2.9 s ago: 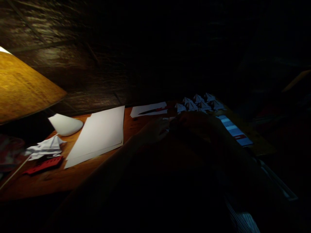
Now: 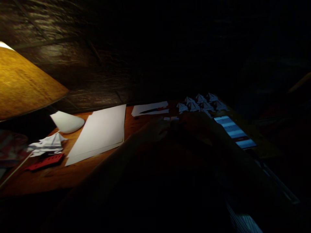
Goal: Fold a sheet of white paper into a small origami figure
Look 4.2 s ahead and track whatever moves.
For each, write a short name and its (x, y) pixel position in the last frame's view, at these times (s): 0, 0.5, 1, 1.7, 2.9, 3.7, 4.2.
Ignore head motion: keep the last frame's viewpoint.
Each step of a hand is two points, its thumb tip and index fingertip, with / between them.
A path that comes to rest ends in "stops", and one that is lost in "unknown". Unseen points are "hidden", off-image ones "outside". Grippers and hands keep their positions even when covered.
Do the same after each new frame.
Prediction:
small folded white paper: (170, 122) (169, 123) (171, 126) (174, 129) stops
left hand: (166, 132)/(169, 131) (164, 133)/(172, 128) (165, 132)/(174, 127) (167, 135)/(174, 133) stops
right hand: (184, 125)/(181, 126) (182, 123)/(180, 124) (180, 118)/(178, 117) (178, 120)/(176, 121) (175, 119)/(177, 120) stops

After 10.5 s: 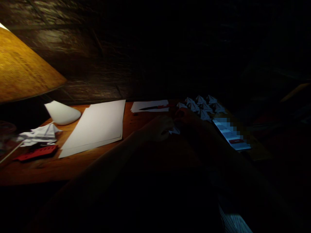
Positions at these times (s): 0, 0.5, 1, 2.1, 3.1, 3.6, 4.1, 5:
small folded white paper: (174, 130) (174, 130) (174, 130) (173, 130) (169, 126) (169, 124) (166, 115) (167, 118)
left hand: (168, 133)/(172, 132) (167, 133)/(173, 132) (168, 133)/(173, 132) (168, 133)/(173, 131) (167, 127)/(165, 120) (165, 123)/(164, 120) (161, 114)/(156, 112) (168, 124)/(166, 117)
right hand: (175, 120)/(176, 116) (176, 119)/(176, 116) (176, 120)/(176, 116) (175, 120)/(175, 116) (174, 127)/(173, 118) (175, 124)/(174, 118) (173, 121)/(172, 109) (173, 114)/(172, 114)

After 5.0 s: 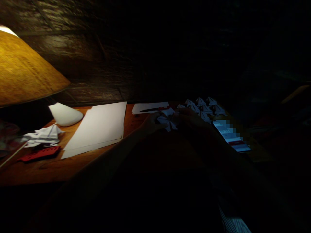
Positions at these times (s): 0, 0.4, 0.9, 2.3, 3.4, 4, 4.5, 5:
small folded white paper: (168, 120) (170, 123) (168, 118) (172, 131) (174, 133) (167, 129) (167, 132) (164, 132)
left hand: (169, 125)/(167, 119) (170, 124)/(169, 119) (166, 118)/(166, 115) (164, 124)/(170, 123) (179, 148)/(180, 126) (165, 127)/(171, 124) (165, 129)/(168, 132) (163, 131)/(165, 133)
right hand: (174, 115)/(173, 115) (172, 119)/(173, 120) (172, 127)/(171, 123) (178, 123)/(174, 123) (174, 113)/(174, 118) (175, 127)/(171, 127) (174, 129)/(171, 129) (172, 135)/(169, 131)

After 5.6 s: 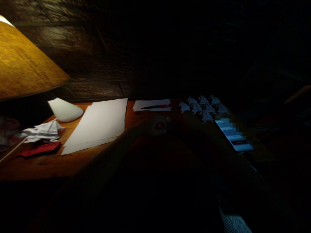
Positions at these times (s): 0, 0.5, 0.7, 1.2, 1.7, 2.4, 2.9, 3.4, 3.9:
right hand: (173, 127)/(171, 127) (172, 130)/(170, 128) (173, 130)/(171, 129) (172, 129)/(170, 129) (173, 127)/(170, 127) (170, 127)/(170, 125) (169, 128)/(169, 126) (170, 128)/(166, 124) (173, 128)/(167, 123)

